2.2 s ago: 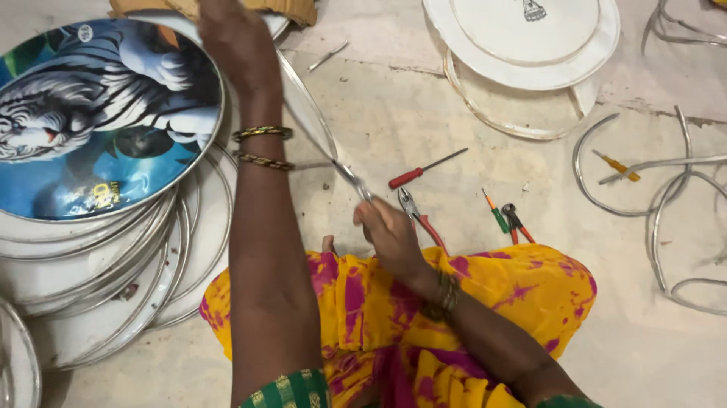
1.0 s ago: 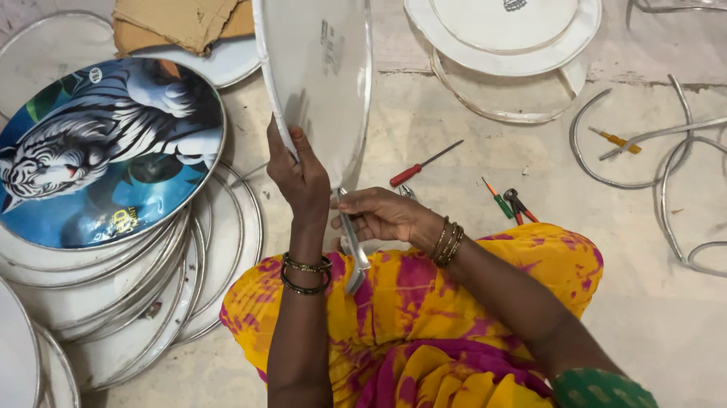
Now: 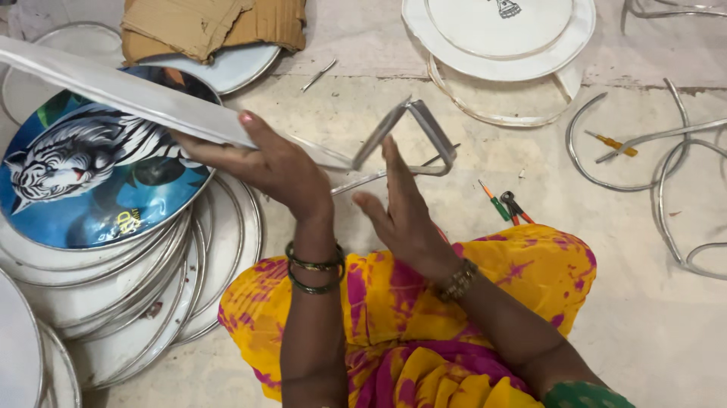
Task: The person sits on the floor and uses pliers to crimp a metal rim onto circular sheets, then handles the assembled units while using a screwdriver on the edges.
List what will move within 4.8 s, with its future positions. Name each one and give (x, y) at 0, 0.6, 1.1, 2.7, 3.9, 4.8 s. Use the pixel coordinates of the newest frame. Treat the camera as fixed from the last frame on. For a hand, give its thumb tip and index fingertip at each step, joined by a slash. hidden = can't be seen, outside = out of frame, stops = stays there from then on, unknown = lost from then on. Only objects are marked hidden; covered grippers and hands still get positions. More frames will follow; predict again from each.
white round drumhead sheet: (159, 104) (267, 130) (266, 149) (306, 157) (284, 54) (269, 75)
bent metal rim strip: (420, 116) (457, 32) (457, 6) hidden (405, 21) (405, 21)
bent metal rim strip: hidden hidden hidden hidden (361, 228) (379, 194)
left hand: (247, 120)/(175, 131) (400, 123)/(389, 116) (390, 47)/(390, 63) (340, 86)/(332, 89) (269, 68)/(255, 61) (171, 97)/(172, 95)
right hand: (361, 195)/(378, 151) (420, 65)/(401, 66) outside unknown

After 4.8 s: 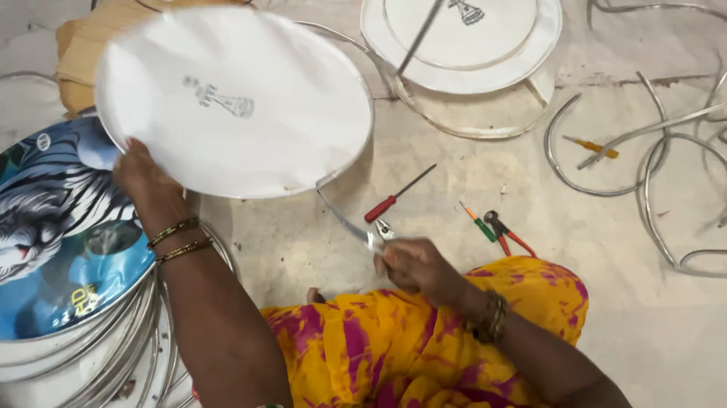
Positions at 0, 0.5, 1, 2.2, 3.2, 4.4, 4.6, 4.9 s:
white round drumhead sheet: (233, 102) (159, 56) (97, 78) (180, 54) (174, 89) (176, 111) (191, 117) (231, 115)
bent metal rim strip: (358, 232) (339, 161) (378, 143) (361, 251) (470, 211) (477, 153) (491, 201) (406, 233)
left hand: (126, 140)/(128, 136) (136, 77)/(126, 62) (150, 107)/(91, 95) (198, 65)/(171, 52) (85, 108)/(74, 99) (276, 152)/(231, 149) (291, 168)/(243, 157) (296, 179)/(261, 159)
right hand: (393, 252)/(387, 276) (352, 132)/(322, 176) (362, 151)/(349, 118) (272, 149)/(274, 141) (381, 161)/(380, 148) (403, 273)/(392, 240) (353, 221)/(348, 196) (341, 222)/(349, 240)

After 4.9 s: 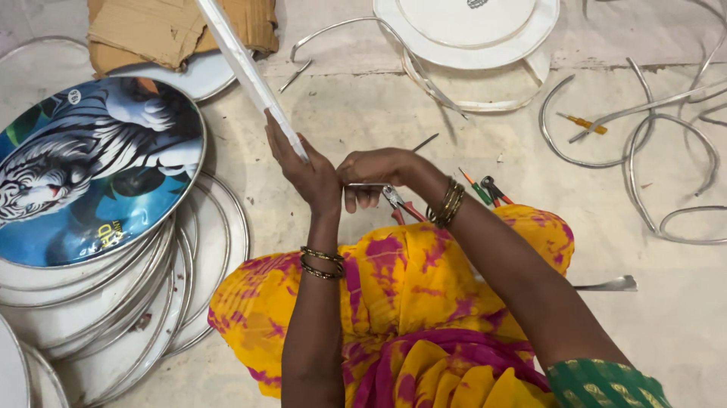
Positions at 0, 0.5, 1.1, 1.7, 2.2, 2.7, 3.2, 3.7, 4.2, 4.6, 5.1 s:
white round drumhead sheet: (244, 66) (229, 35) (163, 110) (254, 150) (236, 152) (238, 151) (237, 148) (267, 145) (282, 131) (272, 126) (264, 108)
bent metal rim strip: (381, 23) (381, 23) (381, 23) (381, 23) (381, 23) (391, 3) (612, 41) (647, 85) (603, 105) stops
bent metal rim strip: (398, 190) (367, 256) (428, 121) hidden hidden hidden hidden hidden hidden hidden hidden
left hand: (299, 132)/(268, 110) (254, 89)/(225, 55) (125, 164)/(104, 160) (189, 194)/(186, 188) (156, 209)/(154, 202) (158, 199)/(158, 196) (175, 190)/(179, 190) (204, 197)/(209, 200) (237, 193)/(228, 194) (249, 173)/(239, 179) (269, 156)/(255, 151)
right hand: (338, 178)/(345, 195) (304, 138)/(298, 158) (429, 1)/(422, 26) unknown

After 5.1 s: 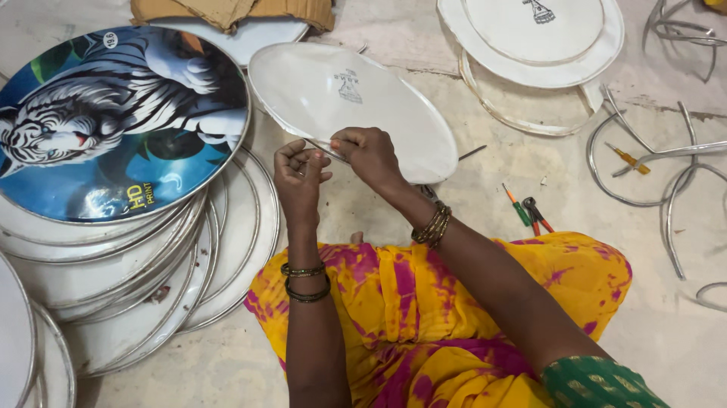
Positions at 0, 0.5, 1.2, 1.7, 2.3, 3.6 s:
white round drumhead sheet: (354, 111) (372, 105) (486, 63) (554, 74) (536, 77) (536, 77)
thin dark wire hoop: (318, 147) (348, 124) (333, 106) (303, 132) (306, 92) hidden
left hand: (320, 154)/(303, 145) (313, 172)/(291, 164) (224, 165)/(242, 180) (226, 185)/(225, 173) (270, 163)/(252, 141) (398, 200)/(365, 149)
right hand: (332, 145)/(331, 145) (366, 124)/(362, 123) (587, 34)/(578, 34) (641, 132)/(653, 137) (406, 157)/(401, 171) (414, 27)/(403, 28)

